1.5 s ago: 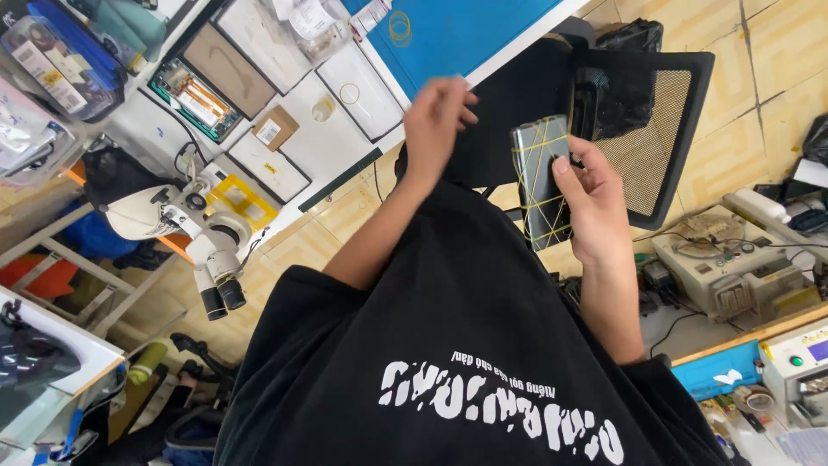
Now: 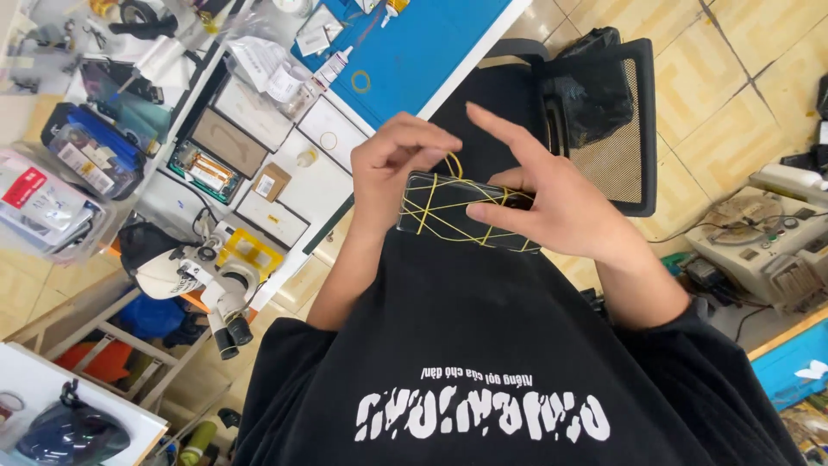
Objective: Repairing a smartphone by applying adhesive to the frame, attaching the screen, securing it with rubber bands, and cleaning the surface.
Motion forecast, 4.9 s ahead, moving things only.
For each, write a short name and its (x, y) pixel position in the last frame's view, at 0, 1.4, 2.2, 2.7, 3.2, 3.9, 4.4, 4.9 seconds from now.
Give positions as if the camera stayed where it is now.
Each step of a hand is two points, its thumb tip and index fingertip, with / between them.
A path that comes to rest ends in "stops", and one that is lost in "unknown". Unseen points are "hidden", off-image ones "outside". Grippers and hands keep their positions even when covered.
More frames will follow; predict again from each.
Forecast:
dark smartphone wrapped in yellow rubber bands: (466, 214) (546, 341) (610, 339) (578, 382) (550, 391) (534, 388) (485, 330) (414, 222)
yellow rubber band: (453, 164) (540, 309) hidden hidden hidden hidden hidden hidden
left hand: (439, 141)/(447, 140) (517, 276)/(555, 273) (584, 364)/(577, 365) (513, 377)/(513, 370) (480, 386)/(473, 379) (482, 393)/(453, 324) (457, 356)/(490, 327) (416, 235)/(436, 250)
right hand: (472, 210)/(468, 117) (540, 327)/(529, 306) (648, 324)/(643, 294) (607, 362)/(608, 307) (577, 374)/(579, 325) (556, 398)/(542, 347) (453, 336)/(419, 289) (440, 128)/(443, 151)

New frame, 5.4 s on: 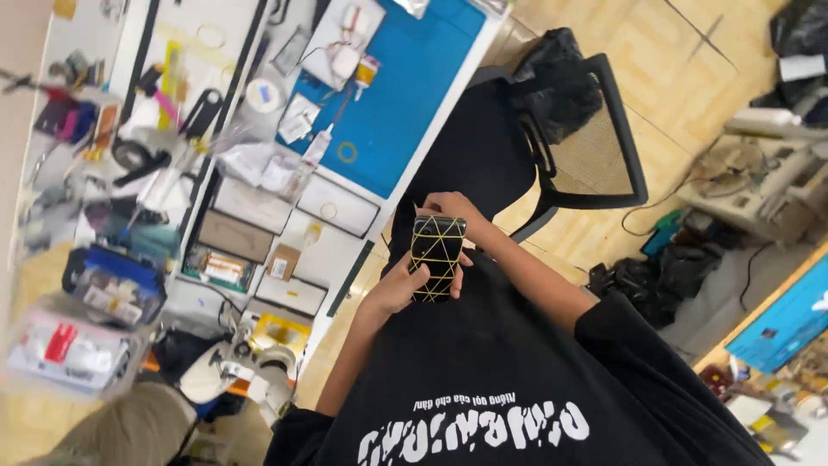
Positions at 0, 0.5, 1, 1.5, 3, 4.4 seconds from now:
dark smartphone wrapped in yellow rubber bands: (436, 256) (559, 299) (785, 420) outside outside outside
small white cleaning cloth: hidden (726, 212) (726, 212) (726, 212) (675, 315) (643, 361)
left hand: (427, 263)/(468, 264) (568, 292)/(574, 303) (809, 395)/(783, 434) outside outside outside
right hand: (419, 214)/(429, 219) (561, 340)/(553, 345) (634, 370)/(634, 361) (772, 331)/(760, 327) outside (784, 447)/(781, 451)

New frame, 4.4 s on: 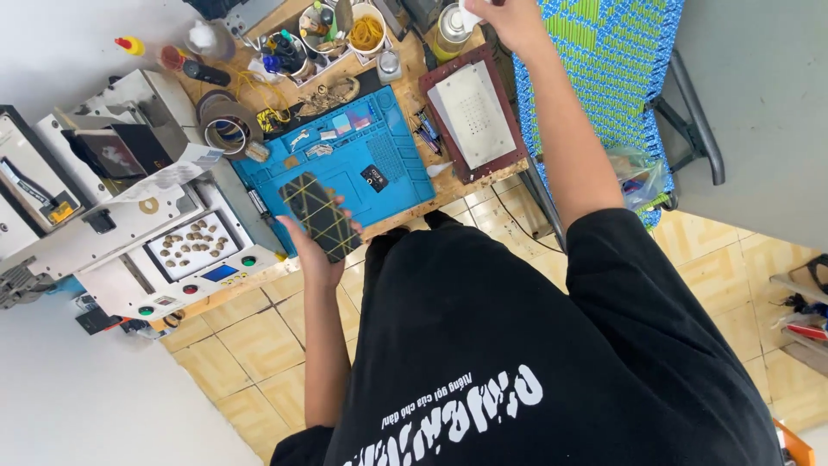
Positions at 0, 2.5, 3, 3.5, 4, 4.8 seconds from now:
dark smartphone wrapped in yellow rubber bands: (320, 217) (455, 134) (473, 212) (497, 266) (510, 267) (517, 269)
small white cleaning cloth: (468, 13) hidden (501, 241) (503, 258) (497, 259) (484, 276)
left hand: (282, 214)/(340, 199) (390, 135)/(507, 125) (416, 206)/(538, 215) (446, 258)/(547, 270) (459, 259)/(563, 275) (476, 245)/(556, 268)

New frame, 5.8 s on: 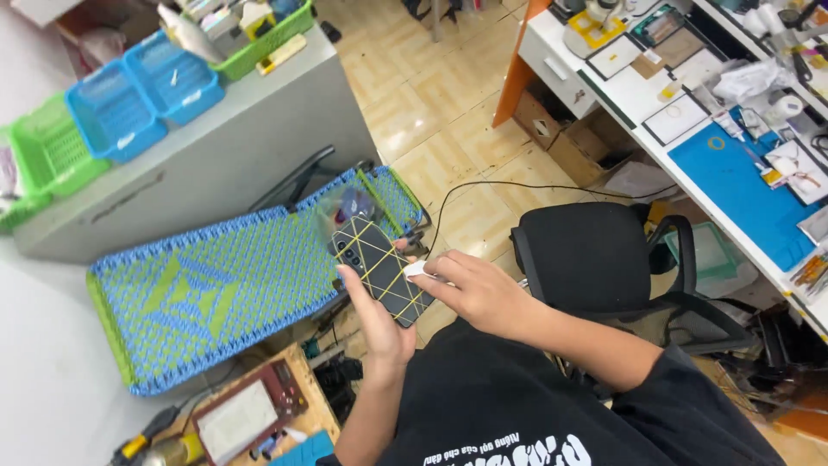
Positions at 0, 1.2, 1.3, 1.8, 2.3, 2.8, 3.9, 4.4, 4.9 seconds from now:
dark smartphone wrapped in yellow rubber bands: (382, 271) (611, 118) (610, 118) (596, 119) (594, 137) (583, 169) (609, 174) (592, 161) (595, 131)
small white cleaning cloth: (415, 269) (659, 159) (648, 148) (629, 154) (631, 156) (635, 141) (682, 124) (651, 118) (645, 100)
left hand: (344, 270)/(389, 239) (584, 92)/(638, 122) (586, 93)/(635, 113) (570, 103)/(618, 109) (559, 112)/(613, 127) (545, 147)/(586, 158) (577, 152)/(600, 195) (556, 141)/(607, 181) (573, 107)/(614, 157)
right hand: (433, 289)/(419, 281) (657, 176)/(655, 159) (648, 167)/(645, 151) (629, 171)/(623, 157) (631, 169)/(628, 160) (630, 160)/(625, 150) (678, 141)/(667, 126) (643, 133)/(639, 123) (631, 120)/(631, 110)

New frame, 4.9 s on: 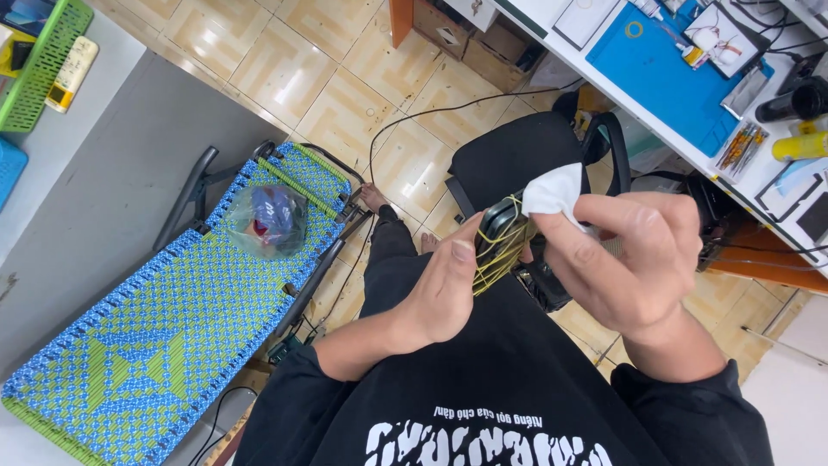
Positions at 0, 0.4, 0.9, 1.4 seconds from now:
dark smartphone wrapped in yellow rubber bands: (499, 241) (497, 213) (474, 172) (475, 171)
small white cleaning cloth: (552, 192) (490, 202) (477, 222) (593, 230)
left hand: (462, 246)/(530, 244) (448, 177)/(487, 170) (432, 147)/(510, 160) (458, 150)/(502, 164)
right hand: (541, 219)/(537, 212) (508, 227)/(482, 222) (493, 245)/(466, 235) (583, 238)/(592, 238)

